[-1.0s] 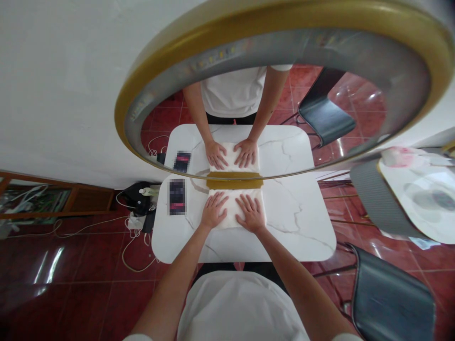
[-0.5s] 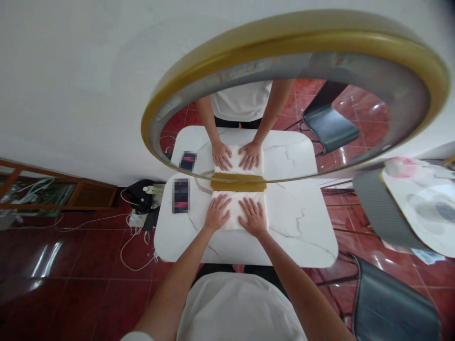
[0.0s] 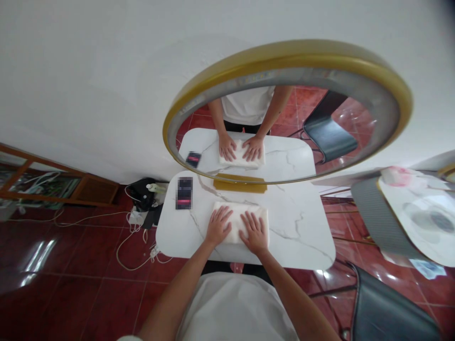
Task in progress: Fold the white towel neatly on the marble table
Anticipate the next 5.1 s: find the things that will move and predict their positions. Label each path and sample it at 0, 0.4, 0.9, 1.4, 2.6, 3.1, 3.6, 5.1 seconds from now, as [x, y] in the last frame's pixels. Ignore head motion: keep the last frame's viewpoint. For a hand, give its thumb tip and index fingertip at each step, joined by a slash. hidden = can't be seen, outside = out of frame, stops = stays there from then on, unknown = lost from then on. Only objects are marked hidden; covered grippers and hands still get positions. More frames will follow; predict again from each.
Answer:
white towel: [239, 224] [243, 242] [228, 239] [189, 236] [271, 239] [306, 238] [301, 207] [303, 216]
left hand: [229, 223]/[233, 211] [232, 240]/[237, 226] [216, 238]/[222, 225] [179, 236]/[185, 223] [260, 236]/[263, 222] [294, 235]/[297, 221] [290, 206]/[292, 193] [293, 214]/[294, 202]
right hand: [243, 230]/[243, 215] [247, 248]/[247, 232] [232, 245]/[232, 229] [190, 245]/[194, 225] [272, 243]/[273, 226] [306, 242]/[307, 224] [302, 211]/[303, 196] [304, 220]/[305, 205]

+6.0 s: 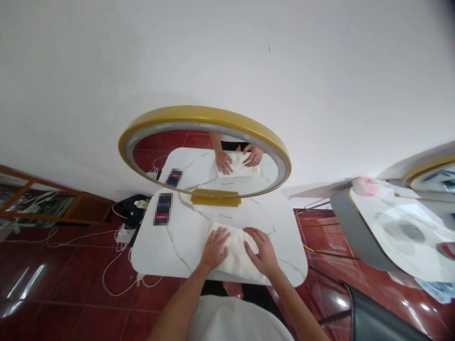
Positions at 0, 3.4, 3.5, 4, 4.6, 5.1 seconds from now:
white towel: [235, 250] [213, 244] [212, 243] [209, 243] [214, 232] [215, 224]
left hand: [225, 247]/[230, 233] [202, 241]/[205, 228] [202, 241]/[205, 228] [202, 241]/[205, 228] [205, 231]/[208, 218] [207, 223]/[210, 210]

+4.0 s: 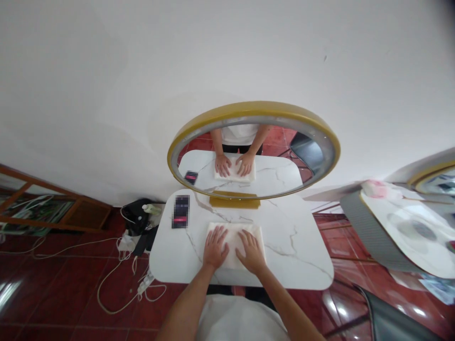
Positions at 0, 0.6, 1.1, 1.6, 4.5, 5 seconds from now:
white towel: [235, 245] [237, 234] [237, 226] [236, 226] hidden [238, 244]
left hand: [225, 244]/[228, 230] [227, 233]/[230, 220] [228, 225]/[230, 212] [228, 225]/[230, 213] unknown
right hand: [238, 246]/[238, 232] [241, 240]/[242, 223] [241, 231]/[242, 214] [239, 232]/[242, 216] unknown

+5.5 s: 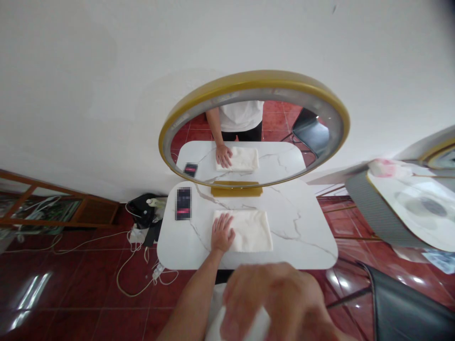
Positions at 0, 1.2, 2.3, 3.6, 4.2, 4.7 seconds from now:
white towel: [242, 230] [239, 214] [241, 245] [239, 214] [239, 218] [229, 240]
left hand: [231, 229]/[233, 217] [230, 213]/[232, 201] [231, 242]/[235, 227] [230, 211]/[232, 199] [230, 219]/[231, 207] [218, 245]/[220, 230]
right hand: outside/[244, 319] [241, 219]/[244, 203] [240, 248]/[242, 229] [238, 215]/[239, 201] [237, 224]/[240, 205] [229, 247]/[231, 223]

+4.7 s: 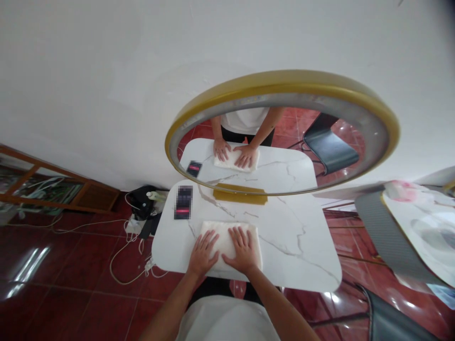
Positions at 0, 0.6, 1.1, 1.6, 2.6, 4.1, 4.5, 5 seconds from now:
white towel: [227, 247] [179, 252] [206, 250] [216, 235] [214, 209] [301, 257] [301, 232] [298, 206]
left hand: [215, 251]/[218, 236] [164, 254]/[169, 239] [197, 245]/[200, 230] [210, 228]/[206, 212] [210, 202]/[210, 188] [290, 255]/[299, 239] [289, 232]/[297, 216] [289, 206]/[293, 193]
right hand: [226, 255]/[231, 230] [178, 266]/[182, 237] [208, 255]/[208, 234] [215, 244]/[219, 227] [209, 219]/[219, 206] [304, 268]/[307, 244] [304, 240]/[305, 220] [298, 212]/[300, 195]

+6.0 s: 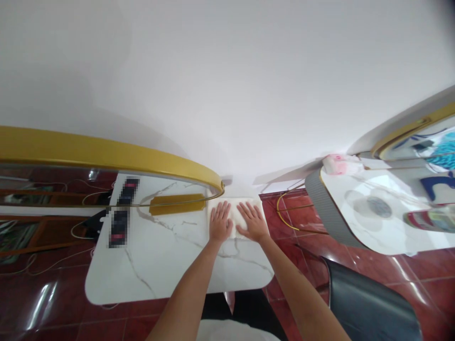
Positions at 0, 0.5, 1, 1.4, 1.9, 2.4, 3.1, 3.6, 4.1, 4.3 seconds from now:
white towel: [237, 219] [239, 248] [207, 265] [174, 259] [171, 241] [171, 236] [171, 258] [173, 255] [177, 251] [198, 243]
left hand: [229, 220]/[231, 204] [231, 248]/[233, 231] [199, 266]/[203, 247] [167, 262]/[170, 244] [164, 245]/[166, 227] [164, 240]/[167, 222] [162, 261]/[166, 244] unknown
right hand: [239, 225]/[239, 206] [242, 254]/[242, 235] [212, 271]/[212, 251] [182, 266]/[179, 246] [177, 249]/[175, 231] [177, 243]/[175, 225] [179, 268]/[175, 247] unknown

